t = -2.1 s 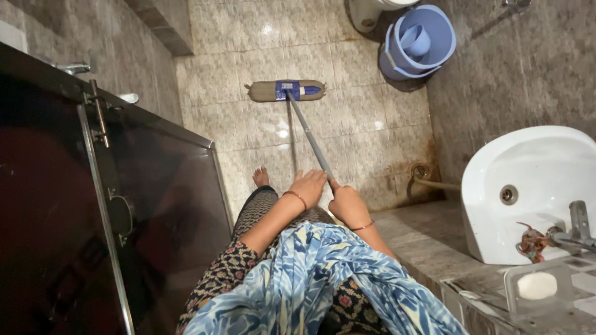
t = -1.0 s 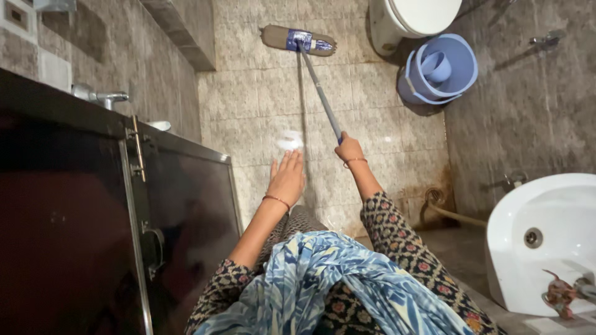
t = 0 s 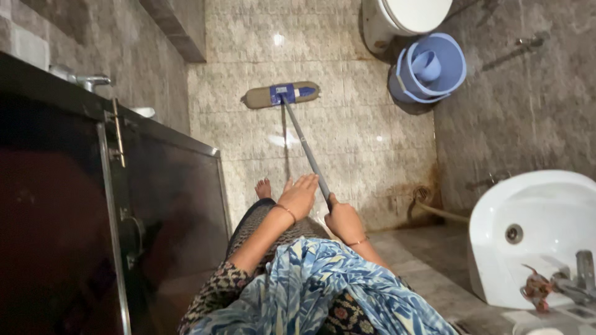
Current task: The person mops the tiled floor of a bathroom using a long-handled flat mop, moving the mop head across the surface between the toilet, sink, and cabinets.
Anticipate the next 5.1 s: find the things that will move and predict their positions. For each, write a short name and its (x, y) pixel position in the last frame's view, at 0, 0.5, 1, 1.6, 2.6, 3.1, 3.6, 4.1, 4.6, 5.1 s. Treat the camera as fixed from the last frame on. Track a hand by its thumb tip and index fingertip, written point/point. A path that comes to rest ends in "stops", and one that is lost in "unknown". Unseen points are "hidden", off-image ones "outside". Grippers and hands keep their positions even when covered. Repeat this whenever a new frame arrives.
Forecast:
long-handled flat mop with blue and brown head: (284, 99) (269, 8) (271, 8) (284, 97) (284, 10) (286, 4) (299, 71) (305, 126) (307, 54) (315, 14)
left hand: (312, 196)/(315, 177) (276, 151)/(272, 128) (276, 156)/(273, 136) (317, 202)/(324, 183) (282, 155)/(283, 136) (282, 157)/(283, 136) (314, 186)/(317, 169) (330, 223)/(339, 209) (296, 182)/(298, 162) (281, 168)/(281, 147)
right hand: (332, 214)/(332, 196) (300, 99)/(302, 92) (316, 93)/(312, 82) (328, 208)/(333, 194) (303, 96)/(304, 86) (324, 89)/(322, 84) (330, 176)/(331, 164) (340, 239)/(342, 223) (325, 152)/(325, 147) (346, 92)/(346, 91)

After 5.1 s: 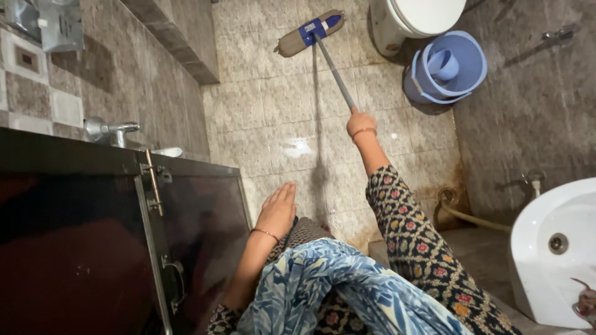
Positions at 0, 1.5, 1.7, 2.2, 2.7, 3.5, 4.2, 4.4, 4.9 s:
long-handled flat mop with blue and brown head: (317, 37) (351, 99) (358, 68) (356, 79) (360, 151) (365, 115) (370, 82) (368, 106) (375, 189)
left hand: (295, 206)/(292, 184) (323, 233)/(328, 214) (314, 225)/(318, 206) (318, 231)/(321, 213) (367, 259)/(381, 243) (329, 235)/(334, 217) (322, 229)/(328, 214) (341, 238)/(347, 222) (378, 293)/(393, 279)
right hand: (354, 113)/(355, 111) (365, 197)/(363, 188) (372, 156)/(369, 147) (370, 175)/(366, 157) (374, 263)/(375, 247) (371, 217)/(370, 201) (378, 182)/(376, 166) (375, 211)/(374, 195) (394, 309)/(393, 294)

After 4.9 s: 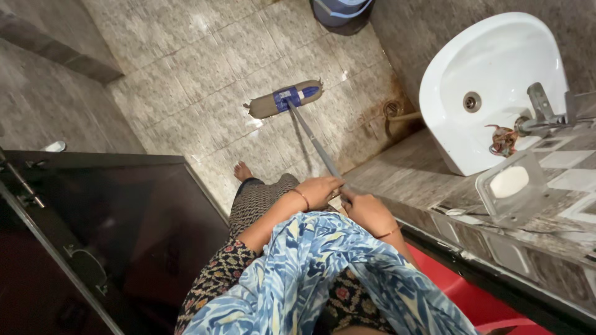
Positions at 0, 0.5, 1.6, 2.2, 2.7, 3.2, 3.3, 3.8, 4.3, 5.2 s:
long-handled flat mop with blue and brown head: (290, 103) (274, 54) (276, 73) (272, 95) (253, 25) (254, 32) (259, 50) (236, 112) (194, 63) (178, 38)
left hand: (331, 199)/(342, 183) (293, 173)/(295, 160) (299, 185)/(303, 168) (317, 189)/(325, 175) (277, 170)/(282, 157) (286, 164)/(285, 150) (286, 164)/(289, 157) (301, 177)/(312, 184) (262, 138)/(271, 140) (260, 144)/(250, 128)
right hand: (344, 204)/(343, 194) (326, 161)/(324, 149) (332, 179)/(326, 160) (335, 202)/(338, 179) (305, 131)/(303, 113) (292, 133)/(288, 120) (298, 149)/(296, 137) (301, 209)/(300, 195) (256, 164)/(256, 151) (258, 119)/(257, 108)

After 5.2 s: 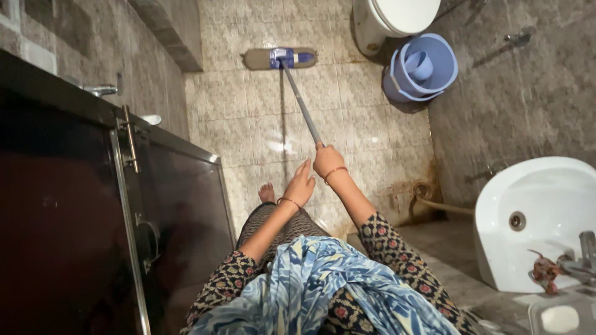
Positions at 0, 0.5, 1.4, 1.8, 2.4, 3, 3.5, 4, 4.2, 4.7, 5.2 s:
long-handled flat mop with blue and brown head: (284, 63) (293, 124) (292, 38) (293, 45) (307, 122) (299, 89) (295, 37) (298, 74) (303, 108) (301, 117) (290, 43)
left hand: (311, 178)/(307, 160) (326, 226)/(331, 211) (307, 188)/(308, 169) (310, 195)/(311, 175) (337, 222)/(340, 198) (319, 213)/(321, 195) (308, 198)/(306, 179) (316, 209)/(318, 189) (325, 215)/(327, 191) (330, 223)/(335, 206) (309, 194)/(310, 178)
right hand: (319, 155)/(321, 145) (332, 225)/(337, 204) (320, 125)/(322, 123) (326, 132)/(326, 128) (347, 222)/(346, 204) (326, 193)/(328, 180) (325, 119)/(325, 119) (336, 167)/(331, 158) (348, 210)/(342, 193) (350, 229)/(346, 212) (326, 130)/(324, 124)

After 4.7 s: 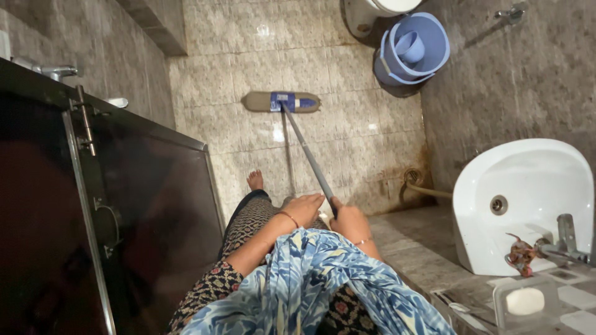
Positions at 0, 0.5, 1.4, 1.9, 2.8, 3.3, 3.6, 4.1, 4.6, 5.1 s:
long-handled flat mop with blue and brown head: (284, 106) (273, 29) (277, 92) (273, 123) outside (250, 6) (262, 66) (265, 95) (256, 11) outside
left hand: (317, 213)/(322, 196) (294, 185)/(296, 168) (306, 212)/(306, 194) (314, 218)/(320, 204) (267, 166)/(264, 152) (276, 175)/(274, 160) (294, 196)/(295, 175) (303, 203)/(305, 185) (278, 176)/(274, 161) (273, 173)/(269, 156)
right hand: (336, 219)/(333, 202) (312, 119)/(311, 113) (326, 198)/(322, 182) (337, 236)/(330, 214) (287, 66)/(285, 58) (300, 106)/(296, 97) (313, 175)/(310, 158) (314, 210)/(310, 189) (300, 110)/(296, 95) (310, 86)/(307, 74)

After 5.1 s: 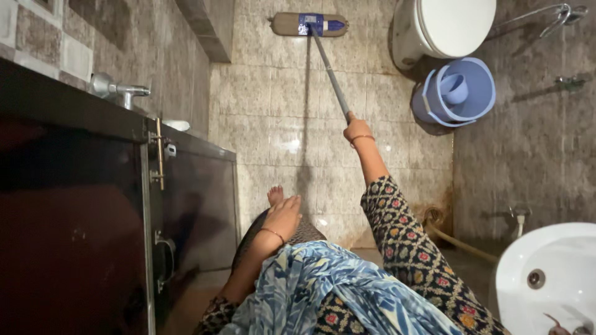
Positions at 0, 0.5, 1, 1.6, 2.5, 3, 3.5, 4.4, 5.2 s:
long-handled flat mop with blue and brown head: (313, 30) (311, 118) (308, 142) (305, 27) (313, 114) (312, 149) (312, 79) (314, 127) (320, 66)
left hand: (300, 215)/(299, 196) (322, 245)/(326, 224) (328, 258)/(332, 239) (297, 207)/(296, 190) (322, 241)/(327, 221) (332, 254)/(339, 230) (320, 200)/(321, 178) (330, 215)/(341, 221) (326, 169)/(330, 161)
right hand: (351, 128)/(349, 115) (343, 230)/(346, 213) (341, 266)/(342, 247) (332, 116)/(333, 110) (342, 224)/(345, 209) (339, 260)/(344, 237) (324, 175)/(330, 168) (330, 229)/(334, 218) (319, 171)/(323, 166)

